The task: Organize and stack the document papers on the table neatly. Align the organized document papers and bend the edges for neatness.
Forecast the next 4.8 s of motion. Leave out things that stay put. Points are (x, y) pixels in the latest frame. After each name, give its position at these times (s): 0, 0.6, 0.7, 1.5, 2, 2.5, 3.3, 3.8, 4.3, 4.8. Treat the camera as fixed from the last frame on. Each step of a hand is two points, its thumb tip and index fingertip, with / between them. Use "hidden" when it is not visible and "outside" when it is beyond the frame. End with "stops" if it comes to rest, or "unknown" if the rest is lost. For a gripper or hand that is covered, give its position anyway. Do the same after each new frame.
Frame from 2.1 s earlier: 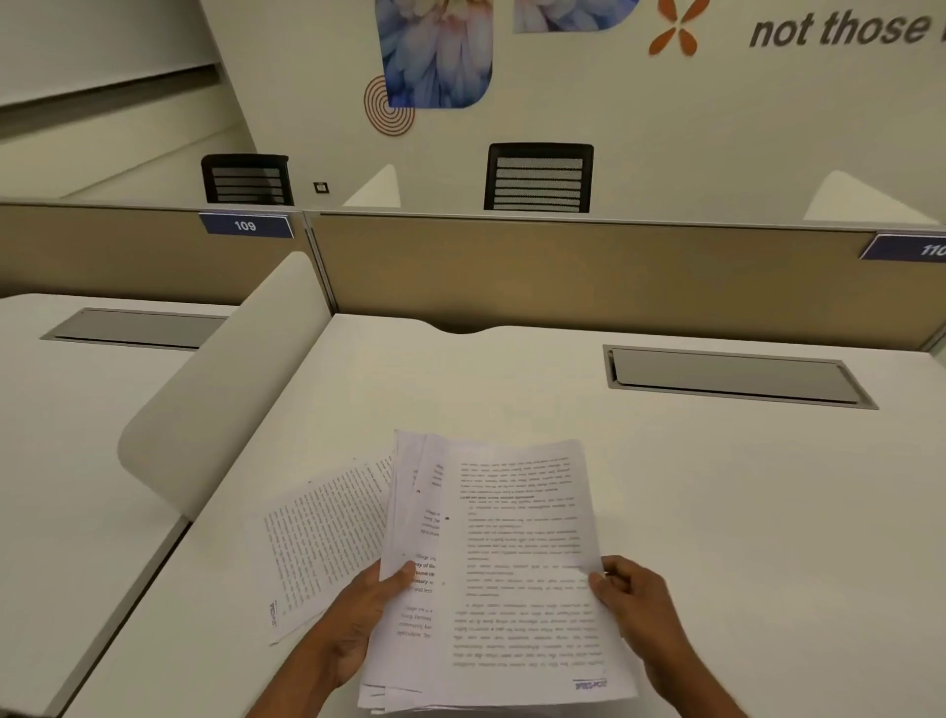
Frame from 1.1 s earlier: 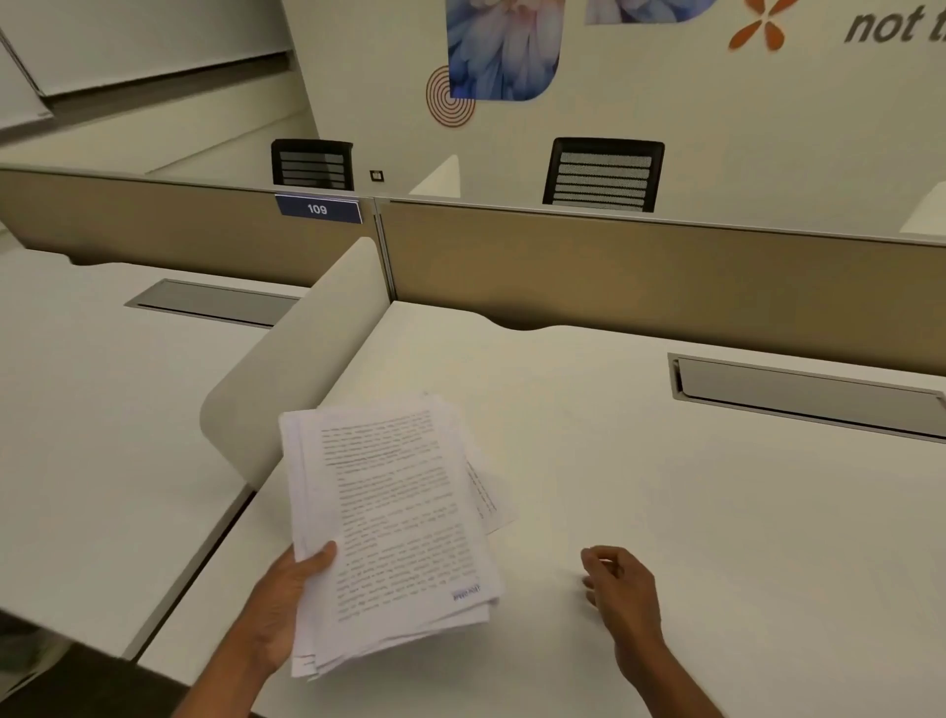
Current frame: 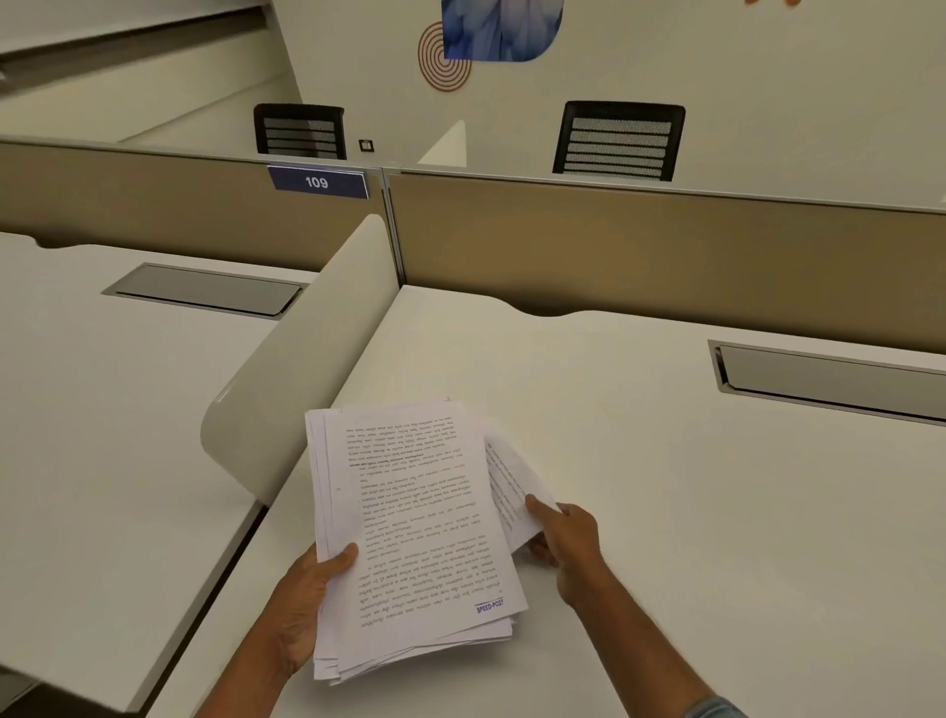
stack of printed papers: (412, 536) (399, 529) (400, 528) (561, 569) (667, 594) (695, 557) (757, 544) (791, 562) (804, 561) (759, 552)
loose printed sheets: (513, 489) (562, 492) (588, 523) outside outside outside hidden hidden hidden hidden
left hand: (355, 552)/(364, 534) (348, 552)/(357, 534) (349, 554)/(358, 536) (542, 570)/(540, 551) (621, 571)/(610, 554) (632, 553)/(618, 529) (719, 553)/(683, 503) (731, 521)/(707, 481) (742, 514)/(722, 488) (730, 556)/(701, 524)
right hand: (524, 505)/(534, 517) (545, 531)/(544, 518) (590, 520)/(589, 513) (814, 525)/(801, 525) (759, 529)/(744, 531) (769, 570)/(740, 552) (810, 560)/(795, 519) (860, 542)/(840, 498) (875, 523)/(854, 490) (791, 572)/(785, 542)

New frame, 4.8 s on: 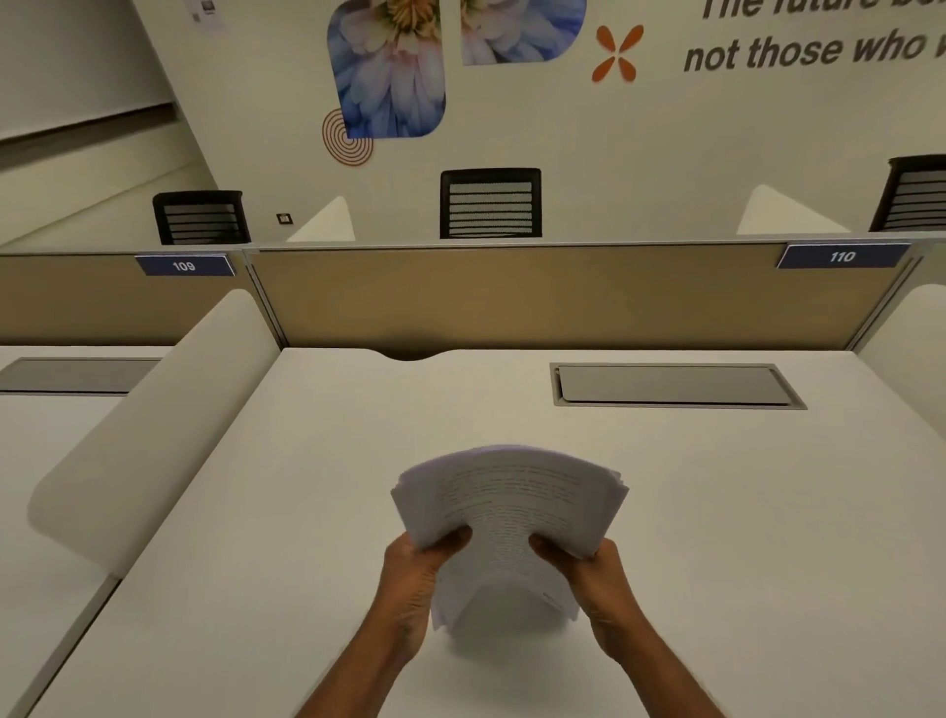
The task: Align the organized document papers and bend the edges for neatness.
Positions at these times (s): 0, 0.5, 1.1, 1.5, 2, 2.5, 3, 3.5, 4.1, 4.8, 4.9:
stack of printed papers: (507, 530) (516, 527) (553, 500) (542, 512) (518, 514) (524, 516) (530, 521) (528, 513) stops
left hand: (474, 536)/(466, 516) (471, 576)/(468, 565) (482, 545)/(474, 516) (467, 536)/(465, 521) (442, 524)/(439, 501) (443, 516)/(441, 501) (426, 489)/(440, 497) (427, 476)/(442, 487) (448, 474)/(446, 473) (456, 533)/(446, 498) (452, 527)/(445, 497)
right hand: (530, 541)/(534, 519) (553, 539)/(550, 533) (652, 531)/(653, 500) (626, 542)/(624, 514) (593, 537)/(597, 514) (601, 522)/(605, 501) (618, 476)/(605, 500) (622, 469)/(602, 481) (617, 454)/(600, 468) (587, 518)/(586, 495) (592, 511)/(590, 493)

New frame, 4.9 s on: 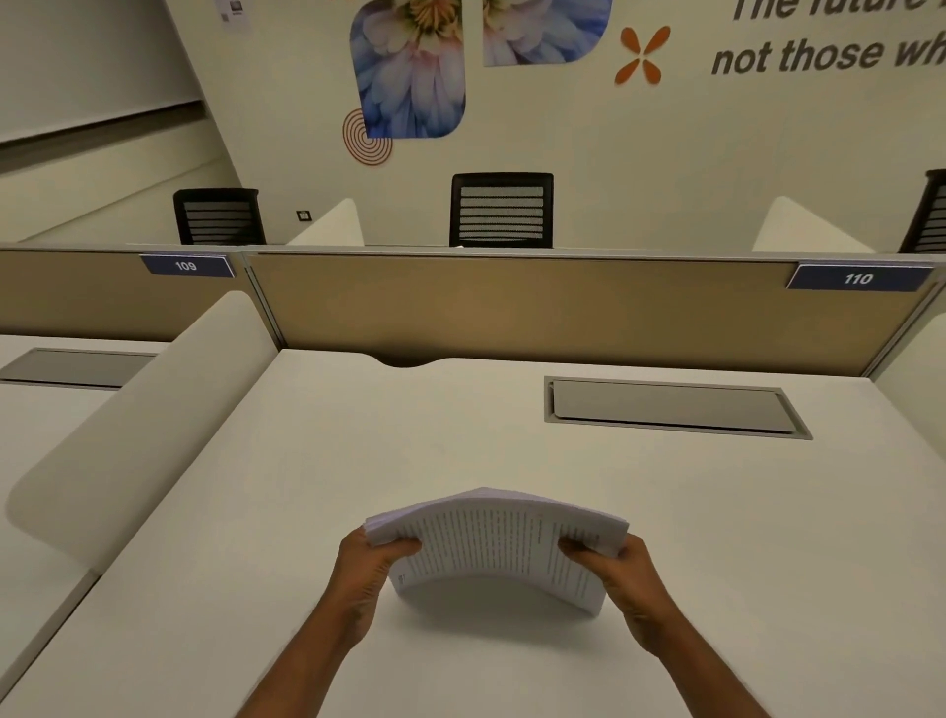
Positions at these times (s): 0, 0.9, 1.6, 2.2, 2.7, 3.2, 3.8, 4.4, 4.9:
stack of printed papers: (495, 539) (498, 535) (521, 535) (516, 532) (546, 513) (531, 520) (520, 521) (528, 527) (534, 519)
left hand: (417, 549)/(412, 517) (411, 558)/(414, 523) (438, 542)/(442, 520) (444, 557)/(444, 528) (468, 568)/(464, 537) (454, 500)/(473, 482) (478, 525)/(476, 483) (480, 526)/(481, 482) (495, 511)/(488, 480)
right hand: (559, 543)/(561, 523) (564, 546)/(564, 516) (589, 519)/(582, 510) (615, 515)/(596, 510) (598, 522)/(607, 489) (575, 510)/(568, 498) (561, 509)/(554, 497) (573, 499)/(566, 488) (574, 495)/(564, 494)

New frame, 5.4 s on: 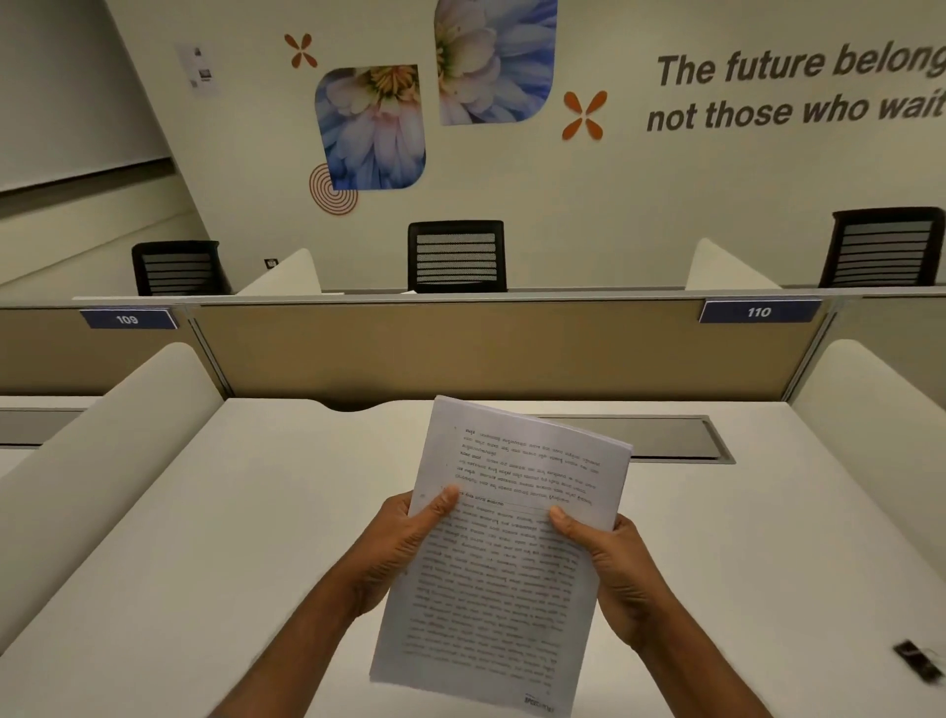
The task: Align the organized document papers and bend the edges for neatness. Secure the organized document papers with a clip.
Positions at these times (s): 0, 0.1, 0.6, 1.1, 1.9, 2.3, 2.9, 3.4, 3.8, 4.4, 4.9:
stack of printed papers: (503, 554) (517, 559) (495, 577) (495, 635) (701, 641) (705, 648) (712, 651) (709, 669) (705, 683) (698, 701) (693, 704)
black binder clip: (918, 662) (918, 662) (918, 662) (918, 662) (918, 662) (918, 662) (908, 649) (820, 588) (761, 580) (759, 564) (737, 550)
left hand: (458, 491)/(467, 500) (478, 497)/(485, 499) (458, 501)/(472, 506) (509, 545)/(515, 562) (740, 540)/(730, 561) (728, 551)/(720, 573) (723, 556)/(714, 581) (722, 572)/(706, 594) (720, 581)/(707, 603) (718, 594)/(700, 610) (717, 600)/(706, 613)
right hand: (549, 517)/(545, 499) (565, 522)/(561, 502) (555, 537)/(561, 514) (531, 488)/(532, 476) (752, 506)/(740, 526) (933, 613)/outside (922, 639)/(918, 648) (832, 566)/(818, 572) (765, 559)/(760, 557) (762, 545)/(753, 527) (732, 532)/(725, 503)

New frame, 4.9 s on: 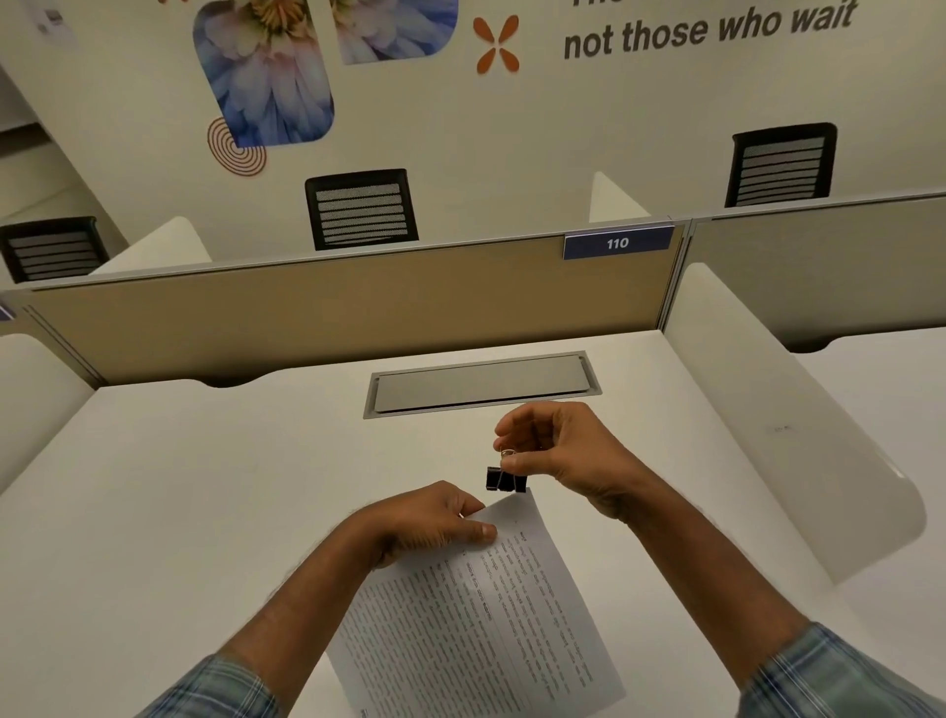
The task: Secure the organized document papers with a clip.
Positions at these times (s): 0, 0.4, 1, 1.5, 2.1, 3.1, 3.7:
stack of printed papers: (466, 622) (454, 623) (453, 620) (453, 619) (455, 613) (513, 522) (617, 493)
black binder clip: (506, 478) (502, 497) (495, 497) (493, 494) (491, 505) (459, 415) (532, 411)
left hand: (496, 526)/(496, 539) (494, 531)/(489, 548) (488, 529)/(483, 547) (487, 529)/(478, 547) (486, 525)/(474, 535) (468, 435)/(476, 434) (564, 477)/(557, 459)
right hand: (501, 463)/(497, 436) (493, 482)/(486, 457) (489, 481)/(490, 462) (488, 480)/(493, 458) (485, 486)/(491, 467) (599, 534)/(564, 538) (673, 506)/(672, 491)

